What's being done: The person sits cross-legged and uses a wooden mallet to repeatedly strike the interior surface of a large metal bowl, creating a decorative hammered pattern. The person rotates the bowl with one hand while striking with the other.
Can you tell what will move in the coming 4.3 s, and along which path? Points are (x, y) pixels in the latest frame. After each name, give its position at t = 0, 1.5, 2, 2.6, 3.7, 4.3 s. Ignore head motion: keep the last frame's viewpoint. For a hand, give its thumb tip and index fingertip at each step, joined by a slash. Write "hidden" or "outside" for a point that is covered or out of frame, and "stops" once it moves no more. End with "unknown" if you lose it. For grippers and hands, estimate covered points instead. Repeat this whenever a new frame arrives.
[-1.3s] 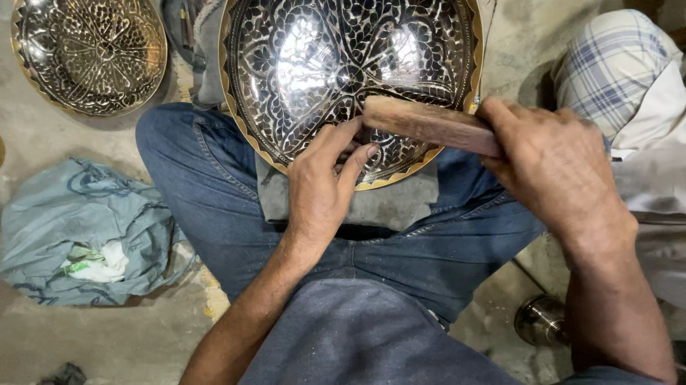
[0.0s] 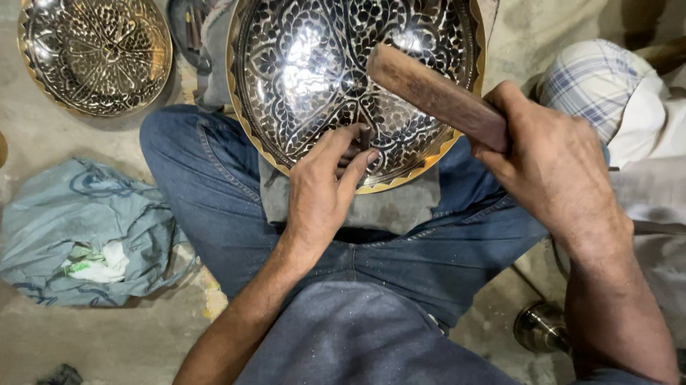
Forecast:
wooden mallet stick: (459, 107) (441, 126) (453, 99) (442, 116) (447, 132) (446, 132)
small metal chisel: (364, 140) (356, 137) (356, 138) (353, 135) (351, 142) (350, 143)
right hand: (480, 148)/(501, 121) (476, 154)/(487, 121) (485, 122)/(507, 100) (475, 142)/(493, 117) (477, 149)/(492, 125) (478, 151)/(494, 121)

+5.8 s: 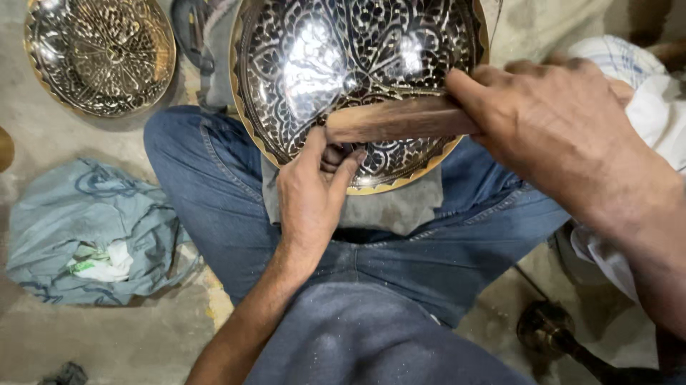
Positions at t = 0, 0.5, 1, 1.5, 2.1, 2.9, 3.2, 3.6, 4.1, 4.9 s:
wooden mallet stick: (445, 115) (441, 119) (432, 147) (442, 147) (467, 128) (456, 130) (446, 149) (444, 147) (458, 127) (459, 127)
small metal chisel: (339, 150) (339, 152) (347, 147) (364, 135) (362, 136) (362, 136) (362, 140) (360, 139) (365, 139) (364, 144)
left hand: (359, 154)/(337, 152) (361, 155)/(337, 153) (365, 152)/(353, 129) (367, 156)/(358, 125) (369, 154)/(357, 122) (368, 156)/(358, 123) (367, 156)/(359, 123) (366, 155)/(359, 122) (370, 158)/(363, 126) (367, 158)/(360, 128)
right hand: (480, 105)/(488, 92) (475, 119)/(486, 96) (469, 179)/(480, 139) (465, 188)/(476, 148) (470, 172)/(500, 140) (465, 176)/(488, 142) (476, 177)/(493, 151) (474, 167)/(494, 147) (468, 175)/(489, 144) (482, 167)/(506, 136)

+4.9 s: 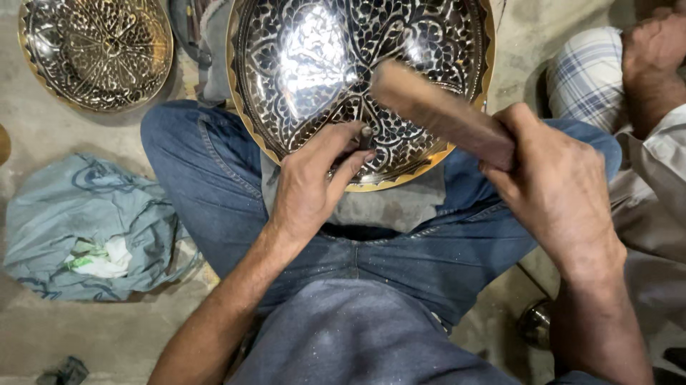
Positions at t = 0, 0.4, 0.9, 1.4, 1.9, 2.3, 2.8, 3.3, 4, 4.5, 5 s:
wooden mallet stick: (461, 123) (452, 127) (462, 94) (450, 124) (434, 147) (450, 124) (441, 143) (463, 117) (440, 142) (449, 135) (443, 146)
small metal chisel: (364, 140) (357, 137) (356, 134) (351, 126) (353, 138) (359, 131) (353, 133) (360, 131) (358, 133) (360, 133) (354, 142)
left hand: (367, 154)/(360, 124) (365, 150)/(354, 127) (368, 149)/(352, 128) (359, 139)/(350, 111) (364, 150)/(360, 126) (364, 148)/(355, 117) (362, 146)/(354, 118) (364, 147)/(355, 119) (362, 148)/(354, 117) (364, 153)/(359, 123) (363, 151)/(354, 124)
right hand: (484, 163)/(508, 132) (492, 142)/(514, 126) (481, 149)/(508, 115) (481, 160)/(503, 127) (465, 185)/(479, 149) (474, 156)/(495, 132) (477, 167)/(493, 142) (469, 172)/(491, 137) (477, 171)/(494, 148) (480, 169)/(498, 137) (479, 169)/(496, 145)

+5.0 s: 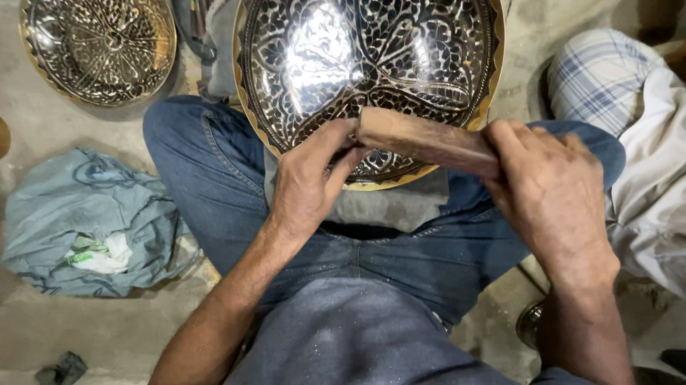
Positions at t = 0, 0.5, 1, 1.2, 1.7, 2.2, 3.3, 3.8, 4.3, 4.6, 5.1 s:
wooden mallet stick: (445, 145) (445, 133) (441, 136) (455, 131) (429, 136) (449, 94) (440, 126) (439, 121) (448, 103) (445, 126) (439, 113)
small metal chisel: (356, 140) (353, 138) (350, 140) (354, 134) (342, 136) (345, 132) (338, 138) (338, 135) (347, 128) (337, 137) (339, 134)
left hand: (364, 149)/(356, 122) (364, 146)/(351, 123) (367, 146)/(348, 135) (363, 144)/(347, 121) (353, 143)/(336, 125) (356, 143)/(340, 122) (350, 144)/(337, 118) (354, 142)/(337, 124) (354, 144)/(339, 119) (350, 144)/(336, 117) (354, 146)/(336, 132)
right hand: (481, 169)/(498, 145) (484, 151)/(502, 137) (480, 153)/(502, 140) (479, 173)/(499, 133) (461, 172)/(465, 123) (471, 122)/(495, 97) (493, 131)/(509, 120) (465, 119)/(497, 110) (480, 140)/(509, 118) (494, 133)/(508, 112) (480, 127)/(506, 111)

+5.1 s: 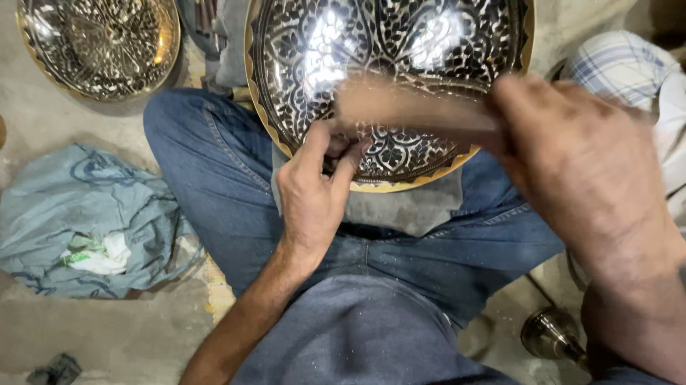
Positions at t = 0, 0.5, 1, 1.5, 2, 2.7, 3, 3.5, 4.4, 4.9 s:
wooden mallet stick: (450, 115) (457, 123) (579, 93) (516, 82) (489, 108) (476, 144) (465, 149) (479, 136) (477, 137) (471, 144)
small metal chisel: (347, 135) (342, 142) (272, 142) (357, 131) (385, 131) (393, 132) (390, 135) (392, 133) (395, 133) (390, 137)
large engraved metal bowl: (385, 70) (385, 68) (383, 72) (368, 71) stops
left hand: (362, 147)/(344, 132) (366, 144)/(341, 138) (293, 143)/(269, 136) (372, 147)/(361, 120) (389, 153)/(384, 120) (395, 157)/(388, 121) (397, 152)/(388, 114) (391, 154)/(389, 120) (395, 153)/(395, 115) (389, 153)/(388, 121)
right hand: (493, 130)/(520, 114) (490, 125)/(514, 108) (510, 154)/(557, 124) (472, 139)/(506, 103) (466, 157)/(506, 121) (492, 181)/(513, 144) (491, 187)/(508, 158) (498, 167)/(517, 144) (491, 182)/(519, 151) (496, 176)/(516, 146)

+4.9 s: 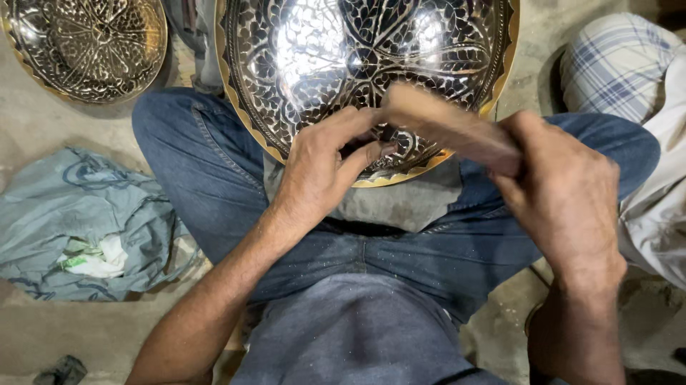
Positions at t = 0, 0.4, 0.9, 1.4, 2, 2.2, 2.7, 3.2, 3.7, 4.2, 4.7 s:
wooden mallet stick: (467, 135) (466, 138) (483, 125) (508, 146) (506, 171) (503, 169) (462, 150) (489, 103) (467, 127) (481, 95) (465, 131)
small metal chisel: (385, 130) (383, 130) (385, 128) (402, 142) (408, 151) (405, 152) (368, 127) stops
left hand: (384, 147)/(382, 114) (388, 147)/(383, 114) (382, 153)/(383, 123) (395, 162)/(400, 128) (399, 170)/(406, 136) (393, 169)/(402, 136) (375, 148)/(368, 116) (375, 144)/(361, 113) stops
right hand: (493, 167)/(513, 135) (493, 165)/(513, 140) (497, 164)/(523, 133) (493, 188)/(527, 153) (496, 206)/(527, 174) (484, 206)/(509, 177) (484, 188)/(499, 148) (517, 126)/(547, 104) (501, 146)/(525, 125) (497, 159)/(525, 119) (507, 158)/(526, 132)

